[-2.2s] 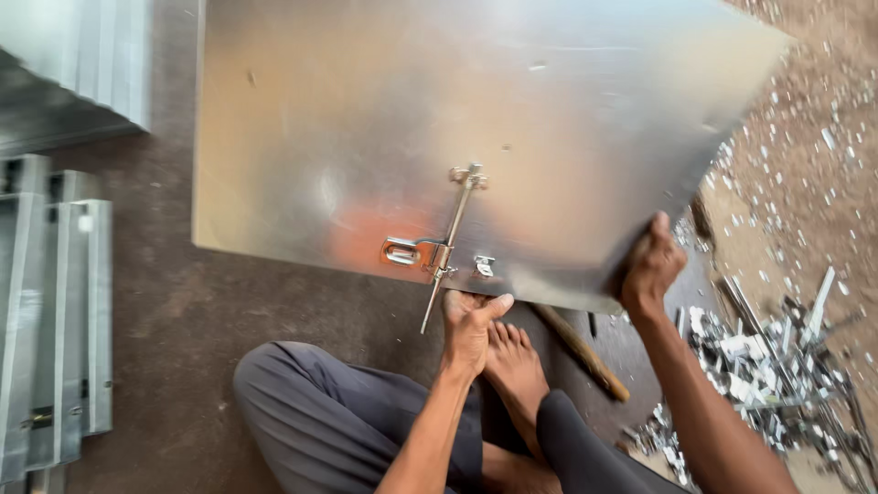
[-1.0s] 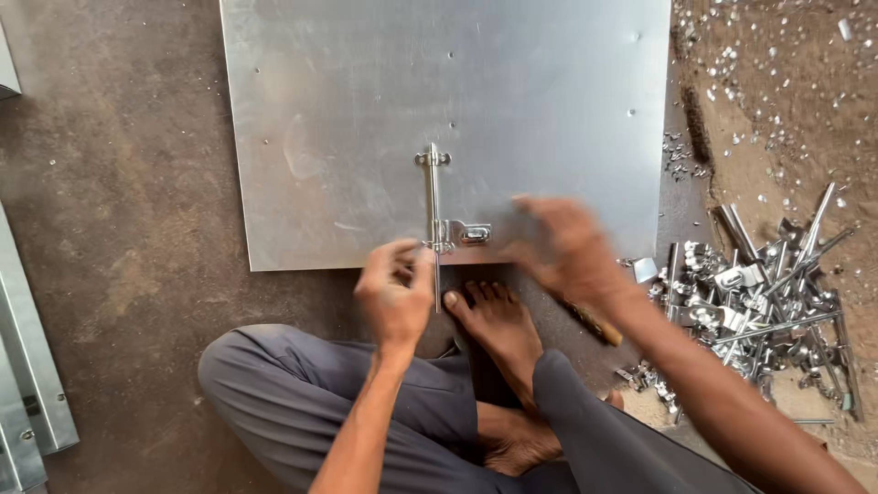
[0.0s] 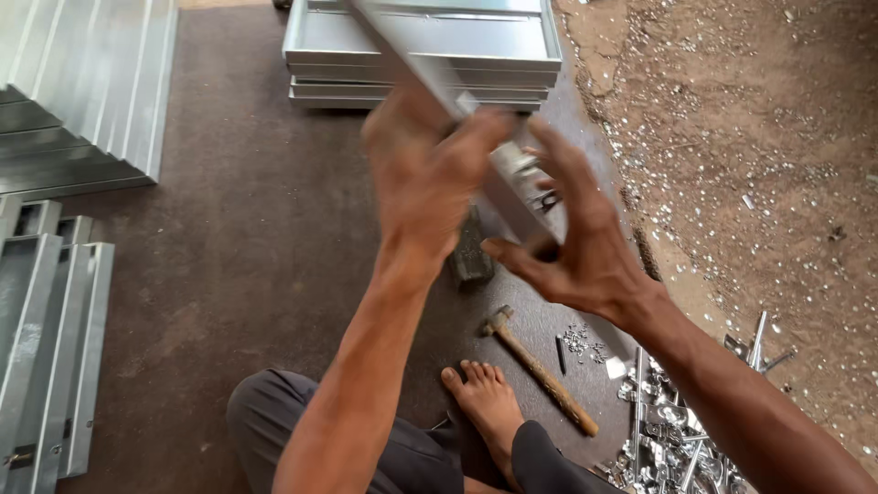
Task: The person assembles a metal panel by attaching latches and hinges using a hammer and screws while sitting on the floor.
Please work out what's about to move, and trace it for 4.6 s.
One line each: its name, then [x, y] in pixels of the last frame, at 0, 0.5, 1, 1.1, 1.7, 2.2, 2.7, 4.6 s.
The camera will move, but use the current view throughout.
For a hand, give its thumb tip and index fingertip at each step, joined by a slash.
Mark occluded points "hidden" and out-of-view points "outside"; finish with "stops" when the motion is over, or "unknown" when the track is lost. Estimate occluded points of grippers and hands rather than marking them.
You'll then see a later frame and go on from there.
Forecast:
metal door panel with fitted latch: [473, 151] [558, 191] [516, 216] [518, 211] outside outside [500, 1] outside
left hand: [497, 127]/[481, 114] [352, 255]/[367, 255] [352, 268]/[365, 258] [345, 254]/[359, 254] outside outside outside [291, 168]/[296, 163]
right hand: [502, 254]/[532, 155] [581, 235]/[594, 244] [600, 261]/[623, 204] [621, 234]/[619, 197] [526, 263]/[521, 246] outside [614, 18]/[621, 2] outside

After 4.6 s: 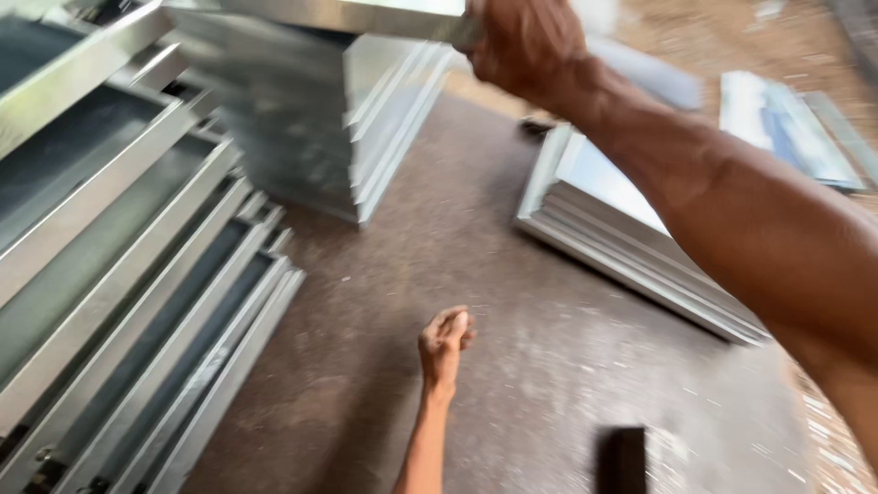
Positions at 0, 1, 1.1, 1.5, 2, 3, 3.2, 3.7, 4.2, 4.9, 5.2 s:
scratched plain metal panel: [357, 14] [593, 398] [644, 427] [647, 414] [584, 448] [579, 466] stops
dark rectangular metal block: [634, 460] [634, 460] [634, 460] [611, 487] hidden hidden hidden hidden hidden hidden hidden
left hand: [460, 319]/[464, 311] outside outside [669, 452]/[662, 448] outside outside outside outside outside outside outside
right hand: [477, 31]/[486, 10] outside outside outside/[627, 442] outside outside outside outside outside outside outside

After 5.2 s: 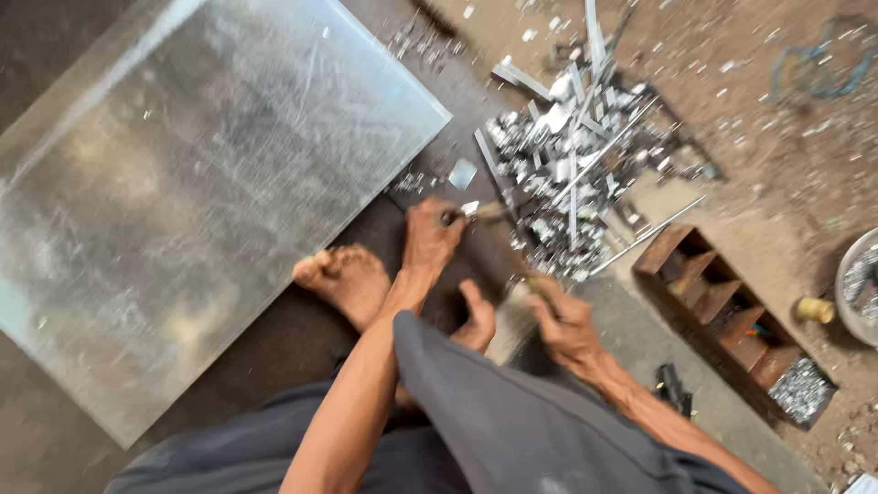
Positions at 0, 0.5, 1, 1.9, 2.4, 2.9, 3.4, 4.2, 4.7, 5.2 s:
loose sliding bolt rod with hasp: hidden hidden hidden [272, 215] [261, 238] [247, 276] [274, 362] [238, 252] [220, 275] [201, 300]
wooden-handled hammer: [521, 254] [488, 299] stops
small metal bolt guide bracket: hidden hidden hidden [187, 321] [193, 315] [209, 311] [295, 377] [238, 230] [225, 250] [222, 315]
small metal bolt guide bracket: hidden hidden hidden [187, 288] [187, 288] [187, 288] [179, 292] [191, 307] [147, 318] [98, 325]
left hand: [464, 217]/[461, 209] [439, 201]/[444, 197] [249, 256]/[201, 223] [189, 319]/[173, 304] [194, 320]/[179, 309] [195, 337]/[192, 321] [195, 299]/[188, 289] [218, 278]/[213, 276] [239, 311]/[230, 295] [39, 407]/outside
right hand: [527, 300]/[527, 278] [523, 246]/[531, 220] [490, 227]/[481, 192] [275, 263]/[279, 251] [287, 272]/[302, 281] [312, 264]/[304, 270] [289, 348]/[329, 351] [265, 280]/[269, 286] [246, 293]/[238, 283] [265, 248]/[259, 216]

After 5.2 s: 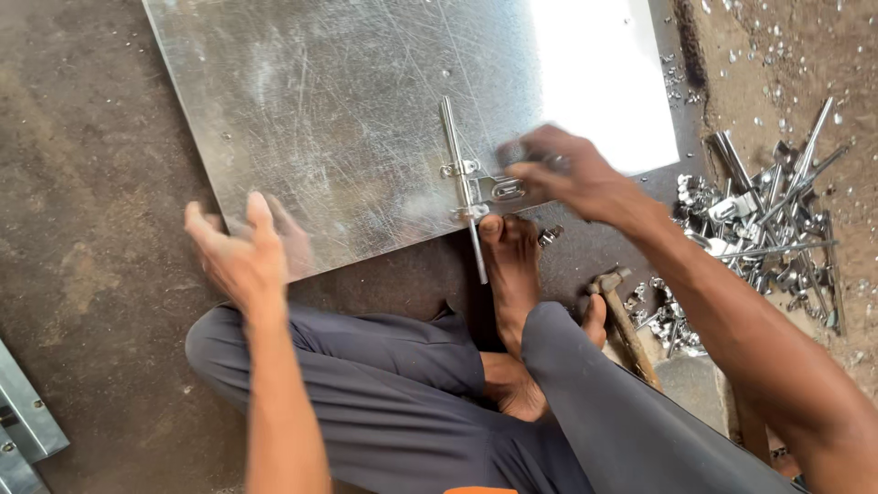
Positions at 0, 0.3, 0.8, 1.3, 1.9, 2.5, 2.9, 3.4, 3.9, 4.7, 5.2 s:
scratched plain metal panel: [412, 93] [431, 90] [413, 104] [421, 121] stops
small metal bolt guide bracket: [460, 169] [460, 169] [460, 169] [460, 169] [460, 169] [457, 164] [470, 160] [467, 94] [443, 100] [437, 94] [449, 101]
left hand: [241, 204]/[179, 202] [250, 174]/[267, 199] [240, 177]/[256, 198] [446, 223]/[442, 204] [443, 215]/[436, 195] [460, 154]/[434, 129] [468, 135]/[440, 129] [459, 95]/[439, 89] [458, 170]/[428, 88] [458, 205]/[430, 79] [460, 206]/[437, 82]
right hand: [525, 179]/[519, 148] [601, 153]/[664, 115] [539, 178]/[550, 147] [505, 195]/[478, 172] [505, 196]/[479, 173] [505, 204]/[489, 180] [502, 206]/[496, 181] [504, 208]/[497, 182] [505, 202]/[492, 179] [513, 187]/[488, 169] [616, 233]/[619, 219]

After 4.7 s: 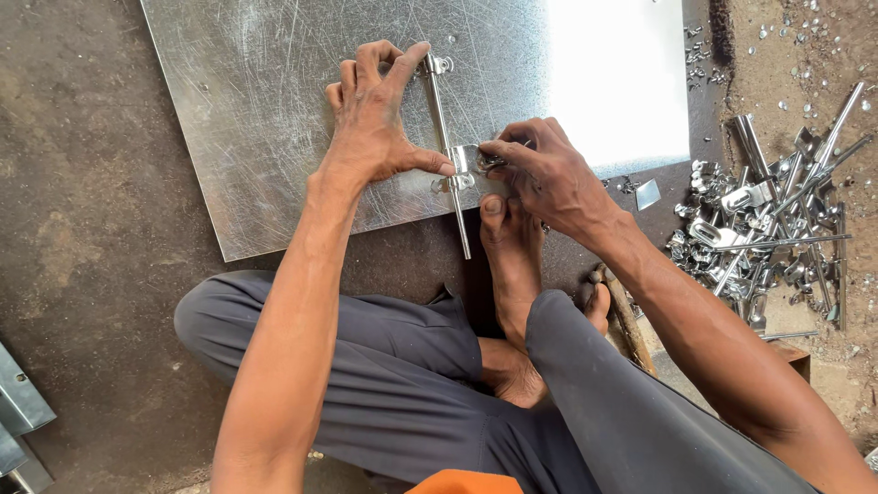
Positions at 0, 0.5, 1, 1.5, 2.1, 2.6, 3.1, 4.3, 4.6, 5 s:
short black marking pen: hidden [603, 206] [622, 225] [486, 198] [480, 200] [449, 202] [470, 69] [428, 84] [429, 88] [434, 81]
small metal bolt guide bracket: [434, 65] [441, 72] [441, 70] [430, 76] [428, 76] [426, 77] stops
left hand: [451, 187]/[425, 47] [453, 188]/[433, 51] [456, 191]/[433, 53] [451, 188]/[426, 58] [453, 183]/[426, 60] [452, 180]/[422, 61] [452, 188]/[424, 55] [452, 187]/[424, 74] stops
right hand: [510, 170]/[485, 149] [613, 220]/[617, 205] [610, 242]/[611, 222] [483, 203]/[481, 185] [472, 210]/[469, 191] [446, 215]/[439, 194] [467, 72]/[464, 62] [429, 91]/[425, 76] [429, 99]/[424, 78] [433, 97]/[427, 78]

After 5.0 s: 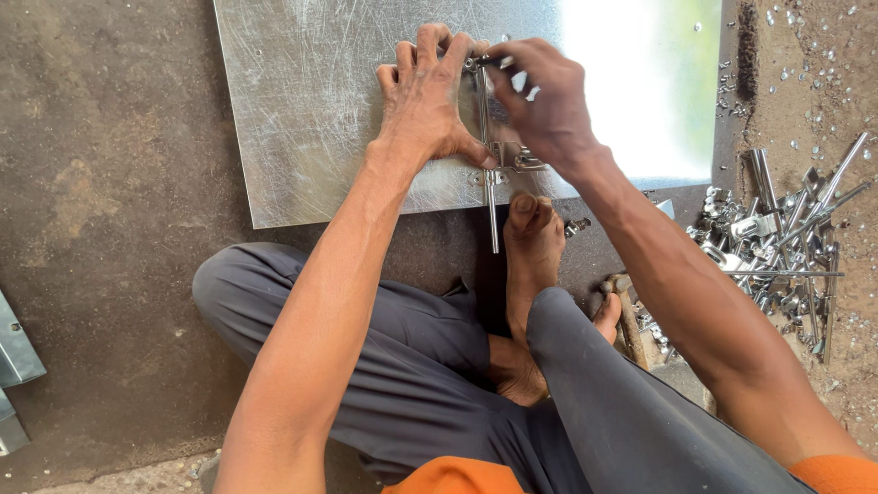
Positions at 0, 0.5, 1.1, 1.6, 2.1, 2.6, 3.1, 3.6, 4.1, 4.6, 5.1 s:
scratched plain metal panel: [466, 80] [466, 80] [466, 80] [466, 80] [466, 80] [466, 80] [466, 80] [466, 80] [565, 59] [498, 75] [501, 69]
loose sliding bolt rod with hasp: [488, 154] [483, 152] [481, 154] [479, 150] [479, 146] [472, 144] [189, 138] [219, 149] stops
short black marking pen: [491, 60] [559, 161] [569, 171] [555, 166] [554, 144] [590, 232] [585, 222] [578, 211] [571, 199] hidden hidden
small metal latch staple: hidden hidden [542, 157] [541, 151] [537, 148] [533, 151] [539, 173] [583, 218] stops
small metal bolt guide bracket: [490, 177] [488, 176] [490, 178] hidden hidden hidden [206, 158] [219, 160] stops
small metal bolt guide bracket: [476, 63] [479, 59] [483, 52] [483, 52] [483, 52] [492, 49] [174, 44] [214, 88] stops
left hand: [490, 173]/[482, 49] [490, 172]/[479, 50] [433, 139]/[424, 142] [530, 174]/[531, 149] [525, 169]/[526, 150] [473, 97]/[478, 35] [176, 98]/[155, 52] [366, 209]/[391, 214] [349, 152]/[400, 159] [358, 201]/[377, 214] [387, 217]/[397, 221]
right hand: [487, 77]/[484, 56] [566, 147]/[549, 151] [566, 169]/[562, 159] [556, 183]/[560, 159] [548, 154]/[553, 135] [581, 242]/[599, 228] [554, 184]/[565, 169] [619, 216]/[620, 205] [601, 238]/[602, 224] [721, 178]/[693, 185] [663, 185]/[652, 181]

